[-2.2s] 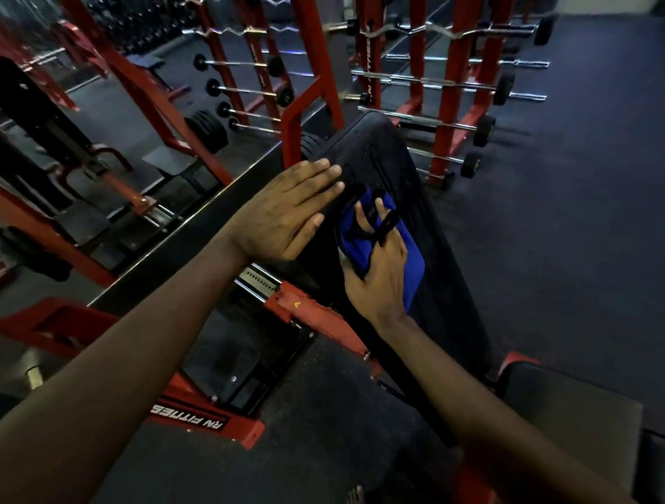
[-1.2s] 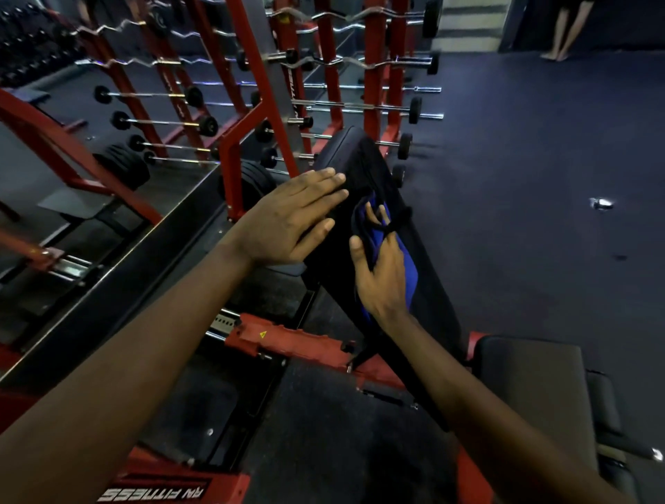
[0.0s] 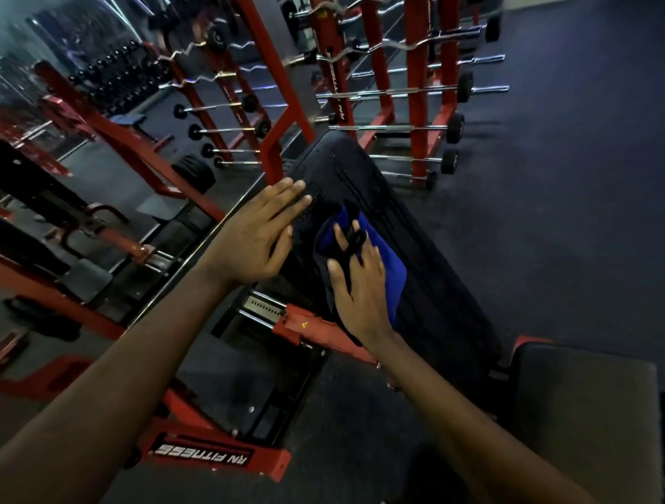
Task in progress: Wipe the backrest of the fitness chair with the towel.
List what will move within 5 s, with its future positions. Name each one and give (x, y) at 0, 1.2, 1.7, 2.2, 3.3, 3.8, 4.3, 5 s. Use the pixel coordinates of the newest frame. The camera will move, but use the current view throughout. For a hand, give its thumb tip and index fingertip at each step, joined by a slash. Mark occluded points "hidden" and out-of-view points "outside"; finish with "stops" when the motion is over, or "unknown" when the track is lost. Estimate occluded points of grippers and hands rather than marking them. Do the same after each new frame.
blue and black towel: (363, 260) (352, 284) (341, 298) (316, 280) (307, 262) (329, 202) (322, 184) (307, 185)
left hand: (288, 224)/(302, 194) (284, 223)/(299, 190) (277, 217)/(292, 184) (282, 214)/(305, 191) (269, 207)/(277, 172) (269, 221)/(261, 188) (279, 236)/(264, 202) (281, 243)/(287, 211)
right hand: (334, 260)/(344, 228) (333, 303)/(317, 262) (327, 311)/(312, 266) (311, 291)/(298, 247) (302, 242)/(303, 213) (302, 172)/(307, 158) (280, 154)/(283, 155) (267, 180)/(281, 176)

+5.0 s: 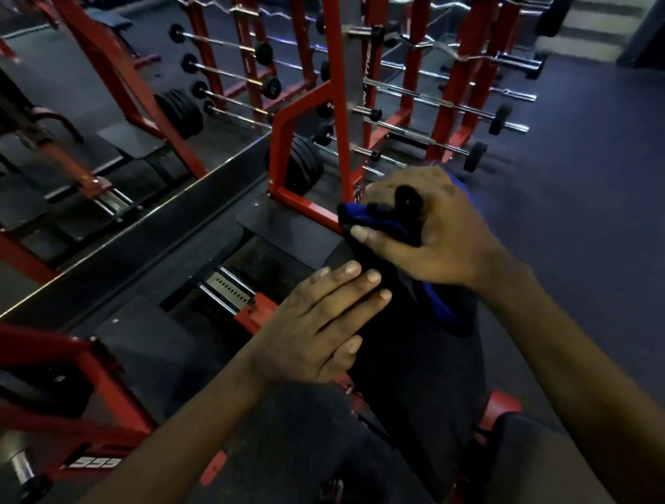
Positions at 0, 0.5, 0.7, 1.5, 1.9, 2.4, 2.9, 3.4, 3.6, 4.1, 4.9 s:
blue and black towel: (414, 244) (410, 229) (414, 231) (429, 239) (446, 290) (460, 289) (465, 295) (471, 253) (473, 249) (482, 267) (455, 392)

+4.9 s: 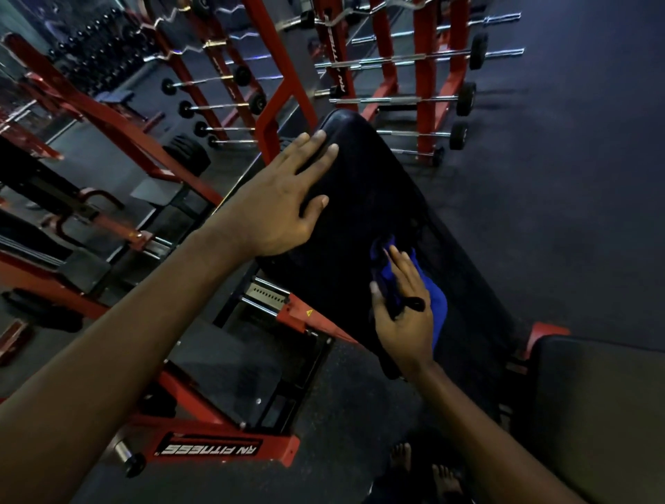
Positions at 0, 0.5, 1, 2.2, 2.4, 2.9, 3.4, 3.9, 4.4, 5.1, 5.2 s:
blue and black towel: (408, 301) (396, 314) (386, 301) (412, 287) (423, 280) (404, 285) (390, 298) (392, 286) (391, 299) (395, 313) (394, 311)
left hand: (323, 198)/(330, 141) (323, 198)/(330, 142) (324, 196)/(331, 142) (321, 197)/(328, 142) (321, 196)/(326, 139) (320, 197)/(326, 139) (316, 203)/(306, 157) (305, 248)/(276, 206) (313, 271)/(278, 237) (325, 297)/(289, 261) (327, 306)/(290, 271)
right hand: (373, 285)/(390, 252) (350, 310)/(368, 271) (353, 290)/(372, 255) (377, 311)/(374, 256) (383, 286)/(384, 235) (357, 316)/(352, 263) (374, 330)/(339, 303) (381, 324)/(334, 316) (385, 337)/(336, 334) (397, 354)/(365, 354) (410, 351)/(370, 349)

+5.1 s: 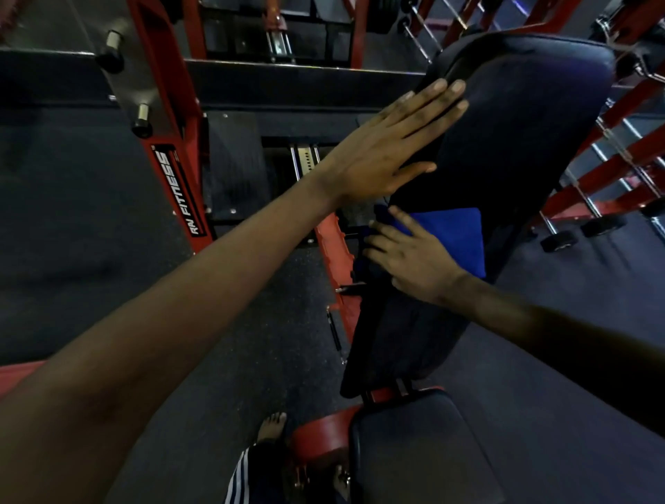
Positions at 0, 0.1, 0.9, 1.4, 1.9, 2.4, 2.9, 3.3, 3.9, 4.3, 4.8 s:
blue and black towel: (428, 242) (428, 242) (408, 292) (400, 299) (397, 325) (376, 307) (374, 332) (372, 341) (368, 352) (367, 354) (363, 367)
left hand: (430, 158)/(445, 102) (420, 167)/(435, 112) (418, 213)/(430, 166) (417, 210)/(443, 173) (407, 236)/(440, 213) (395, 269)/(420, 264) (401, 280)/(417, 276) (388, 297)/(405, 291) (387, 297)/(404, 293) (384, 310)/(400, 311) (384, 326)/(406, 321)
right hand: (395, 266)/(374, 242) (401, 276)/(379, 244) (379, 312)/(363, 293) (370, 318)/(358, 301) (385, 339)/(377, 309) (384, 283)/(408, 289) (389, 320)/(408, 326) (378, 326)/(401, 335) (373, 334)/(397, 343) (373, 342)/(397, 346) (381, 365)/(389, 373)

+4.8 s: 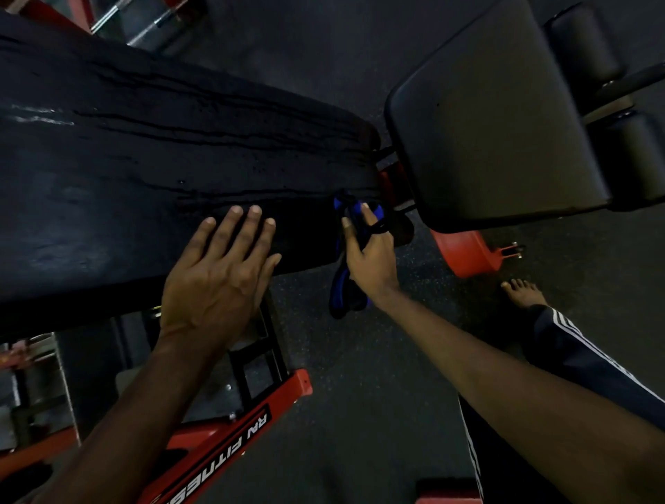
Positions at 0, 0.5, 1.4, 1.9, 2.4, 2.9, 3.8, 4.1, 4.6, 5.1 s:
blue and black towel: (356, 244) (371, 243) (362, 246) (373, 242) (383, 235) (389, 228) (365, 200) (364, 206) (306, 194) (250, 161)
left hand: (268, 251)/(256, 212) (300, 250)/(286, 206) (311, 246)/(294, 206) (318, 243)/(299, 200) (325, 240)/(303, 198) (324, 239)/(302, 198) (324, 237)/(302, 198) (327, 239)/(306, 198) (174, 187)/(133, 138) outside
right hand: (348, 222)/(360, 202) (359, 227)/(374, 202) (341, 245)/(342, 205) (341, 224)/(350, 195) (373, 201)/(374, 187) (379, 190)/(379, 180) (324, 168)/(325, 143) (329, 182)/(334, 151) (254, 198)/(242, 154) (194, 198)/(170, 148)

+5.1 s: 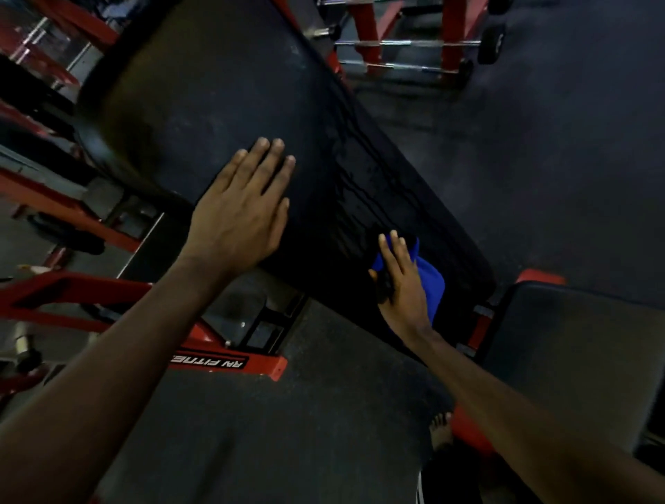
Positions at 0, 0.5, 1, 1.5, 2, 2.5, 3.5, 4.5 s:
blue and black towel: (412, 279) (394, 255) (385, 225) (359, 183) (328, 140) (282, 124) (220, 114) (244, 106)
left hand: (282, 194)/(279, 149) (284, 194)/(282, 147) (283, 193)/(280, 146) (283, 197)/(279, 149) (179, 164)/(131, 97) (173, 180)/(109, 108) (133, 182)/(74, 109) (135, 180)/(98, 109)
right hand: (370, 268)/(383, 234) (353, 269)/(349, 227) (338, 220)/(347, 182) (319, 188)/(314, 138) (276, 171)/(256, 107) (228, 148)/(195, 73) (176, 150)/(108, 78) (223, 151)/(135, 79)

